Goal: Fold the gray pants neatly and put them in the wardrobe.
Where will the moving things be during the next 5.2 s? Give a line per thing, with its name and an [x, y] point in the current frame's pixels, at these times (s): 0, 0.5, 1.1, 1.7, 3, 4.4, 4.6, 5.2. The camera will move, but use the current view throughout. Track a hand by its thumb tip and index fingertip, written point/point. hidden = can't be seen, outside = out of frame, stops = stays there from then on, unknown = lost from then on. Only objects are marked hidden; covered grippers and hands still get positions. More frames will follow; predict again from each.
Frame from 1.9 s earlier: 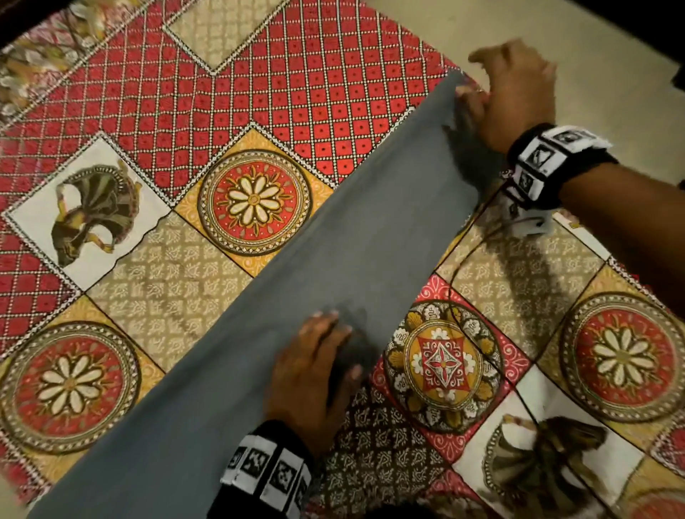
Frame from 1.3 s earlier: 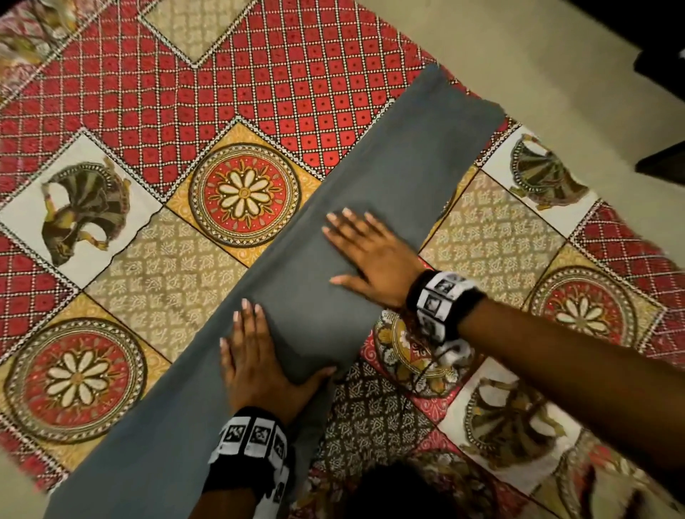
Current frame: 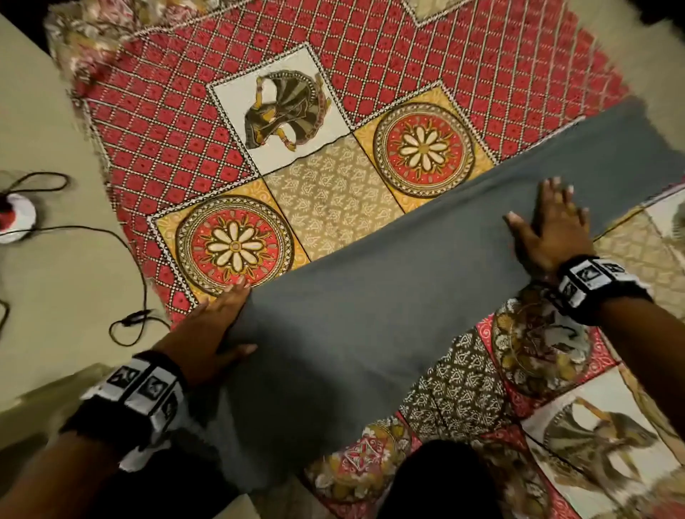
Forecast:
dark gray pants: [407, 289] [406, 286] [374, 320] [332, 334] [285, 380] [374, 320] [362, 325] [347, 345]
left hand: [262, 346]/[247, 283] [222, 351]/[218, 315] [175, 366]/[197, 335] [138, 389]/[149, 379] [43, 425]/[68, 442] [272, 362]/[297, 325] [270, 363]/[287, 310] [196, 350]/[228, 319]
right hand: [512, 210]/[549, 182] [366, 392]/[395, 396] [199, 475]/[238, 446] [166, 470]/[207, 455] outside [270, 389]/[306, 367] [280, 408]/[336, 398] [260, 478]/[299, 451]

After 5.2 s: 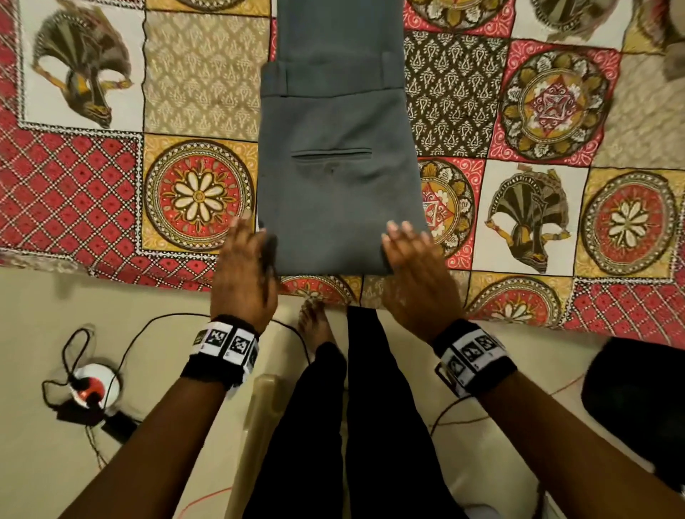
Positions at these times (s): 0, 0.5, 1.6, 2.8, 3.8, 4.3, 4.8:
dark gray pants: [340, 144] [338, 142] [355, 41] [370, 41] [362, 66] [360, 62] [356, 62]
left hand: [270, 266]/[259, 226] [270, 268]/[288, 220] outside [340, 93]/[294, 58] outside outside outside
right hand: [391, 275]/[391, 233] [401, 263]/[393, 222] outside [393, 89]/[426, 48] outside outside outside

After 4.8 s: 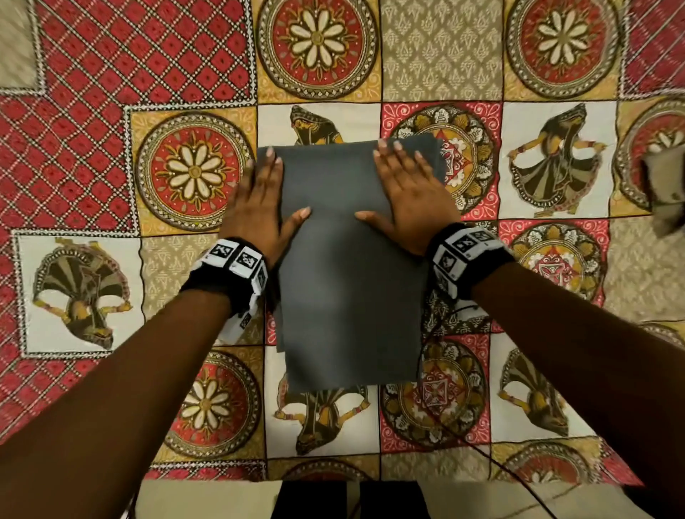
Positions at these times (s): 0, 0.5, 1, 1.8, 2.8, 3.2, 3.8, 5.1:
dark gray pants: [349, 262] [350, 260] [347, 263] [360, 266] [393, 414] [383, 423] [383, 394] [211, 430]
left hand: [303, 205]/[276, 160] [284, 181]/[242, 148] [285, 285]/[291, 304] [253, 257]/[272, 244] [323, 405]/[321, 395] [354, 423]/[357, 376] [354, 388]/[328, 346] [141, 480]/[153, 454]
right hand: [361, 207]/[382, 152] [420, 145]/[463, 109] [385, 285]/[412, 264] [456, 261]/[437, 244] [459, 431]/[451, 429] [395, 425]/[403, 386] [399, 389]/[449, 342] [244, 464]/[266, 391]

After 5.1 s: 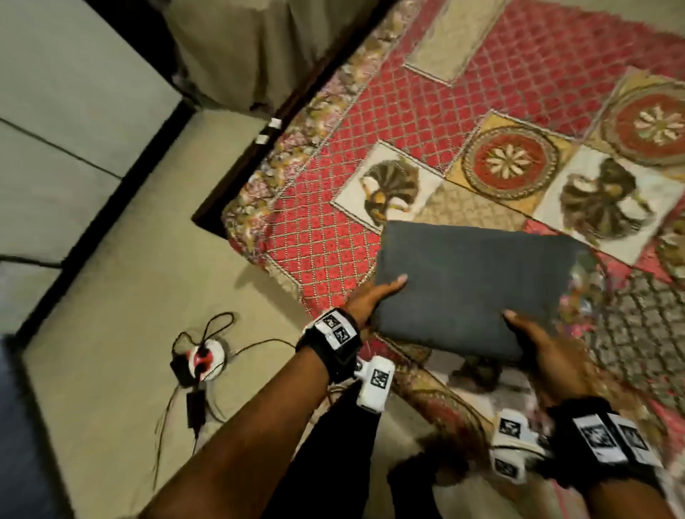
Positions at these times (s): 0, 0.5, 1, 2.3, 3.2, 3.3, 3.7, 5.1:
dark gray pants: [473, 289] [282, 182] [288, 180] hidden hidden hidden hidden [288, 180]
left wardrobe door: [43, 198] [43, 198] [43, 198] [43, 198] outside outside outside [77, 297]
right wardrobe door: [80, 86] [80, 86] [80, 86] [80, 86] outside outside outside outside
left hand: [411, 287]/[413, 284] [249, 210]/[257, 207] [256, 195]/[264, 206] outside outside outside outside outside
right hand: [507, 310]/[506, 300] [313, 165]/[314, 160] [320, 164]/[326, 161] outside outside outside outside [14, 22]/[2, 26]

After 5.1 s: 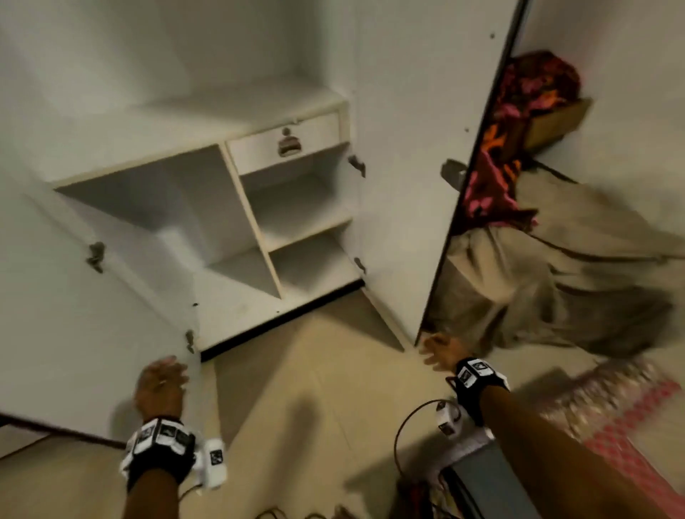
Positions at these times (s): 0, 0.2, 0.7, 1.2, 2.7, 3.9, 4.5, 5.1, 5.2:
dark gray pants: [492, 487] [492, 487] [492, 487] [497, 481] [240, 296] [123, 114] [112, 108] [101, 105] [98, 106]
left hand: [178, 373]/[183, 364] [330, 442]/[335, 438] outside [493, 499]/[476, 501] [191, 309]/[184, 310] [101, 113]/[82, 110] [115, 123]/[111, 130] [109, 143]/[97, 150] [109, 145]/[106, 152]
right hand: [428, 346]/[424, 350] [497, 497]/[498, 497] unknown

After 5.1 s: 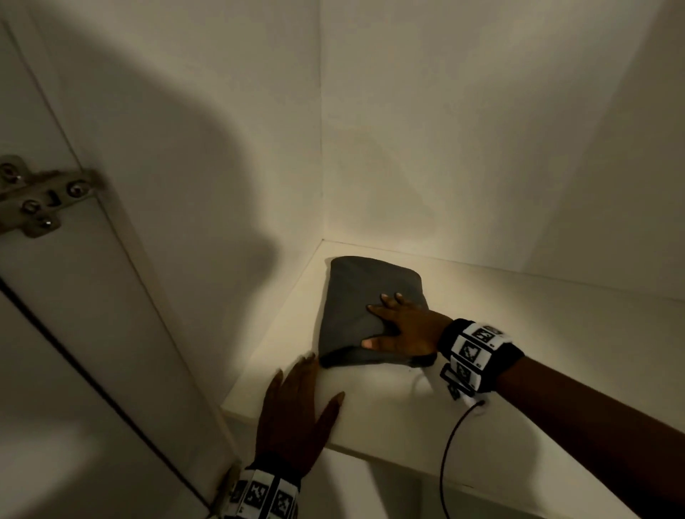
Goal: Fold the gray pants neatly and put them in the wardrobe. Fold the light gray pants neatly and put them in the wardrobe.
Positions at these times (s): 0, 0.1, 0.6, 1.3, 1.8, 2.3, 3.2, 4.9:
dark gray pants: [371, 310] [365, 300] [330, 266] [343, 391] hidden hidden hidden hidden
left hand: [340, 393]/[318, 360] [338, 391]/[329, 371] [334, 401]/[334, 384] outside unknown
right hand: [365, 345]/[370, 304] [358, 330]/[365, 294] [319, 288]/[336, 262] outside unknown

